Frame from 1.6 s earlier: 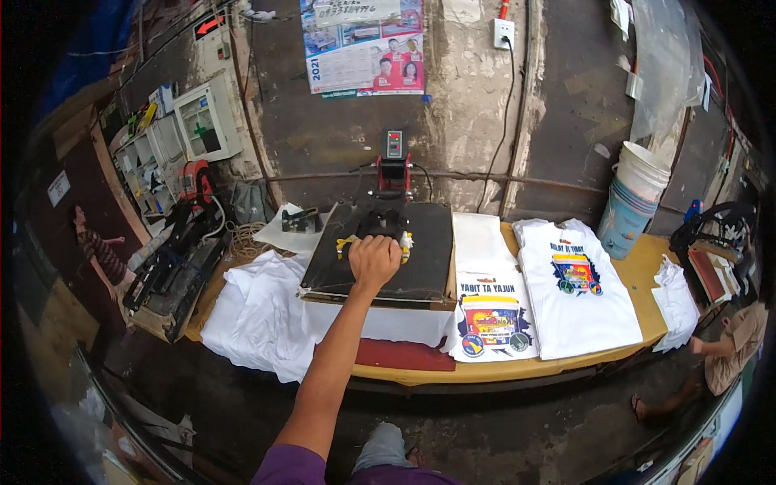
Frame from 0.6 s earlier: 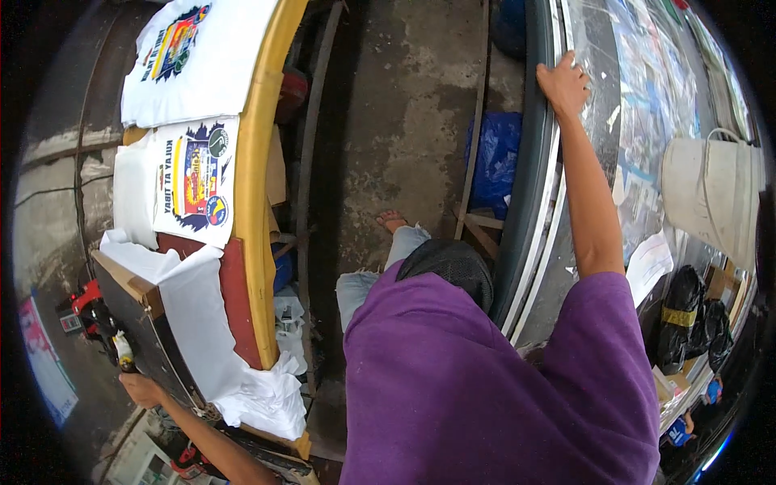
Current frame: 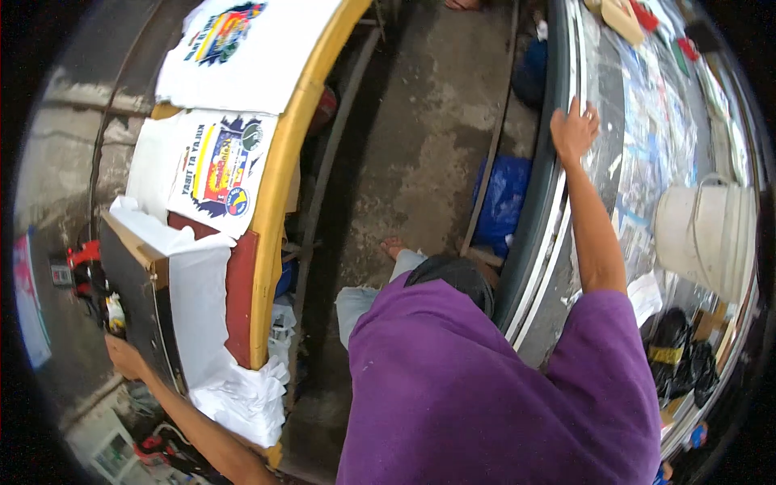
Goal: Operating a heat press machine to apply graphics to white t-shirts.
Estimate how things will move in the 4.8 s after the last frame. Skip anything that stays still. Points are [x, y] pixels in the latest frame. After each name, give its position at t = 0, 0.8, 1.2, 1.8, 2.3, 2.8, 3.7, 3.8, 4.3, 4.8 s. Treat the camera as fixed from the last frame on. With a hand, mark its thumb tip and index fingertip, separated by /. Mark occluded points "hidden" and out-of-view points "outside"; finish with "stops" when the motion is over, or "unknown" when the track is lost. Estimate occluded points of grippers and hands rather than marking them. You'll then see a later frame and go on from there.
heat press with black lid and lever: [131, 297] [141, 277] [141, 273] [141, 278] [148, 295] [135, 299] [130, 319] [124, 312] [115, 301] [106, 311]
left hand: [106, 335]/[109, 339] [112, 330]/[117, 329] [111, 330]/[118, 329] [111, 331]/[119, 331] [117, 318]/[126, 323] [122, 356]/[106, 341] unknown
right hand: [557, 109]/[576, 95] [461, 241]/[446, 255] [467, 243]/[455, 256] [457, 237]/[449, 252] [380, 224]/[389, 221] [152, 339]/[133, 331] [56, 349]/[52, 345] unknown

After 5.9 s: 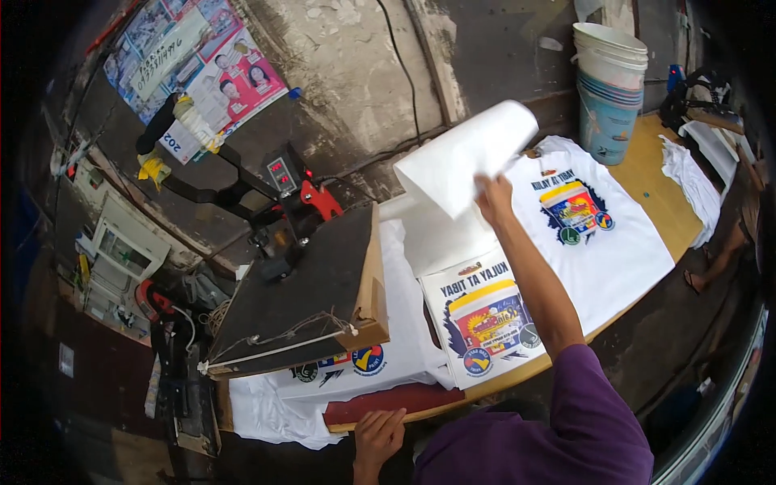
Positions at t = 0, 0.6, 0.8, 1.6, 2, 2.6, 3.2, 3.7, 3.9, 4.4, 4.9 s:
white shirt with colorful print: [358, 370] [358, 370] [358, 370] [348, 368] [366, 402] [700, 327] [617, 229] [642, 185] [611, 207] [604, 222] [604, 232]
white transfer paper sheet: [467, 158] [440, 227] [436, 223] [442, 219] stops
left hand: [396, 420]/[402, 412] [399, 426]/[401, 420] [400, 431]/[401, 423] [286, 402]/[297, 391] [231, 429]/[239, 402] [449, 382]/[431, 369] [499, 186]/[472, 168] [544, 259]/[514, 230] [530, 284]/[510, 262] [525, 315]/[520, 305] [540, 349]/[531, 324]
right hand: [475, 178]/[478, 170] [452, 267]/[453, 267] [430, 257]/[432, 260] [464, 351]/[456, 351] [518, 331]/[497, 320] [749, 227]/[744, 227] [668, 130]/[661, 116] [681, 170]/[675, 149] [655, 209]/[649, 193] [649, 238]/[646, 231] [660, 262]/[653, 245]

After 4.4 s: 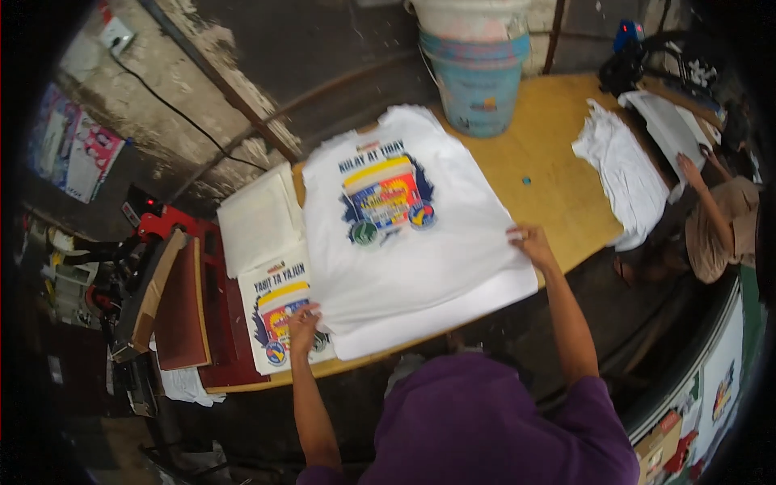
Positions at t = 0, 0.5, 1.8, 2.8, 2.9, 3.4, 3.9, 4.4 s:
white shirt with colorful print: [406, 230] [406, 242] [358, 260] stops
plain white shirt: [184, 386] [184, 386] [184, 386] [184, 386] [184, 386] [163, 366] [173, 392] [172, 421]
left hand: [319, 317]/[317, 306] [336, 352]/[329, 327] [321, 462]/[312, 454] [188, 358]/[181, 351] [184, 350]/[175, 342] [176, 356]/[178, 352] [166, 403]/[168, 395] [165, 416]/[166, 412]
right hand: [509, 242]/[507, 232] [527, 274]/[523, 249] [365, 326]/[362, 302] [297, 380]/[287, 366] [276, 393]/[268, 380] [226, 397]/[235, 399] [183, 399]/[185, 397] [168, 419]/[168, 414]

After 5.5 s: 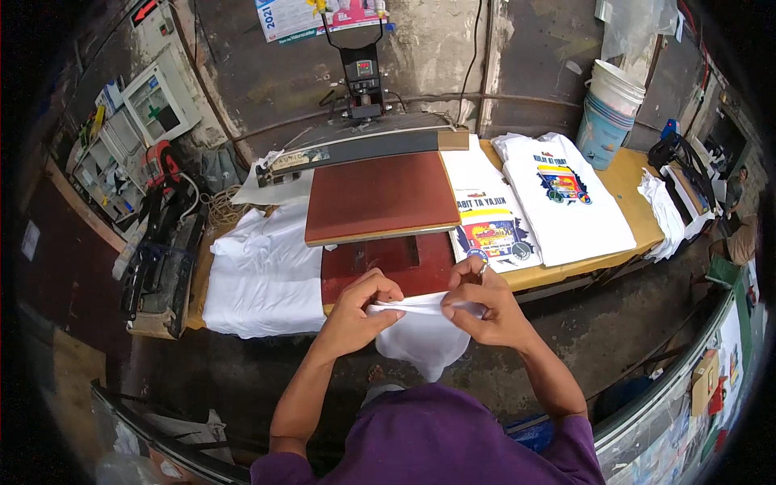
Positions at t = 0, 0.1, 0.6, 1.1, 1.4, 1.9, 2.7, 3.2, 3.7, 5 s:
plain white shirt: [422, 330] [422, 330] [414, 327] [411, 362] [416, 351] [405, 326] [380, 253] [385, 274] [392, 309] [383, 243]
left hand: [401, 316]/[399, 301] [399, 317]/[398, 304] [398, 322]/[395, 313] [394, 370]/[393, 357] [383, 364]/[381, 348] [359, 325]/[354, 310] [285, 222]/[294, 225] [291, 293]/[289, 281] [277, 299]/[271, 277] [287, 180]/[287, 178]
right hand: [447, 311]/[444, 301] [448, 306]/[443, 298] [437, 295]/[439, 289] [438, 325]/[439, 321] [459, 321]/[459, 313] [478, 298]/[472, 282] [479, 197]/[470, 204] [484, 262]/[483, 254] [511, 265]/[508, 241] [480, 149]/[484, 146]

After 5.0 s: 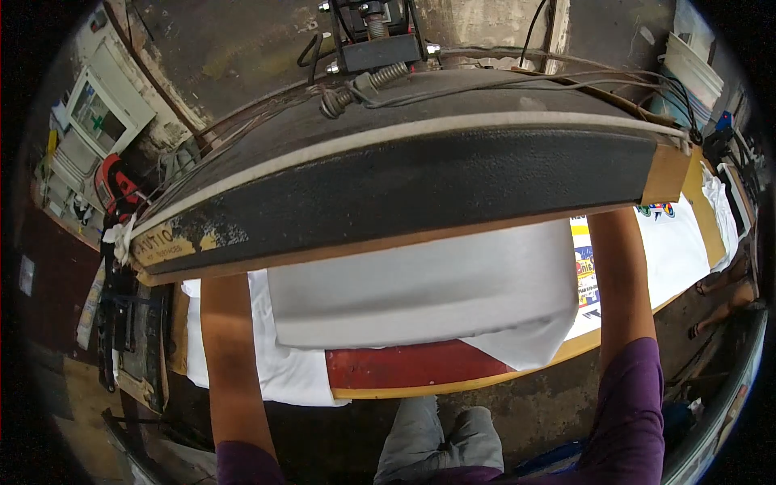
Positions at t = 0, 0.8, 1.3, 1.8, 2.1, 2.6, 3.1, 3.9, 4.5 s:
plain white shirt: [418, 285] [424, 280] [425, 278] [425, 289] [416, 291] [425, 283] [408, 279] [434, 381] [434, 381]
transfer sheet with mirrored graphic: [586, 273] [586, 273] [586, 273] [586, 273] [586, 273] [586, 273] [578, 287] [638, 365] outside
left hand: [258, 194]/[262, 187] [280, 241]/[292, 237] [296, 302]/[296, 286] [284, 247]/[281, 224] [276, 276]/[275, 243] [271, 273]/[269, 239] [270, 333]/[260, 307] [557, 398]/[546, 362] outside/[473, 482]
right hand: [562, 135]/[564, 130] [544, 180]/[536, 183] [572, 257]/[570, 242] [565, 226]/[557, 228] [552, 211]/[530, 217] [572, 240]/[563, 201] [568, 361]/[571, 334] [649, 397]/[650, 380] [659, 478]/[670, 458]

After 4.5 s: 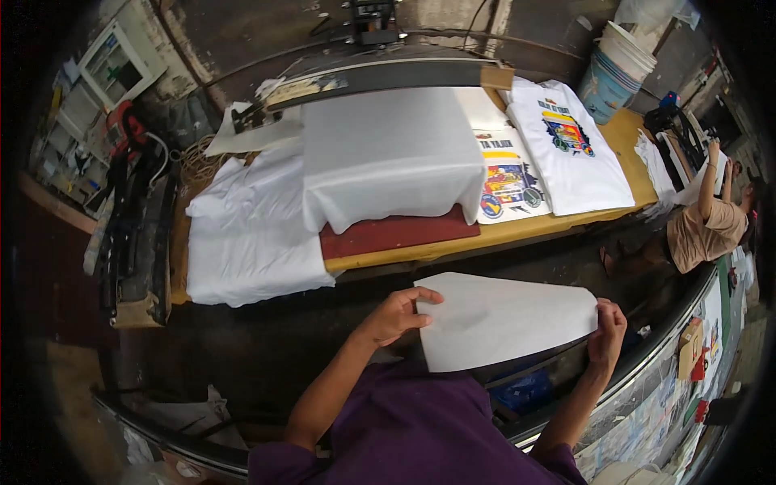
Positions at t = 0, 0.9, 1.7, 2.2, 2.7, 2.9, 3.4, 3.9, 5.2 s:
heat press with black lid and lever: [382, 70] [382, 70] [382, 70] [382, 70] [382, 70] [382, 70] [382, 70] [382, 70] [381, 87]
transfer sheet with mirrored graphic: [503, 319] [398, 161] [396, 131] [385, 141] [386, 141] [389, 132] stops
left hand: [431, 319]/[440, 299] [331, 201]/[327, 181] [370, 173]/[363, 147] [394, 192]/[387, 161] [393, 193]/[388, 160] [383, 191]/[376, 158] unknown
right hand: [600, 312]/[603, 295] [472, 175]/[469, 166] [427, 146]/[433, 124] [377, 117]/[390, 100] [390, 119]/[396, 107] [427, 162]/[431, 136] [445, 189]/[453, 160] [450, 185]/[459, 157] outside

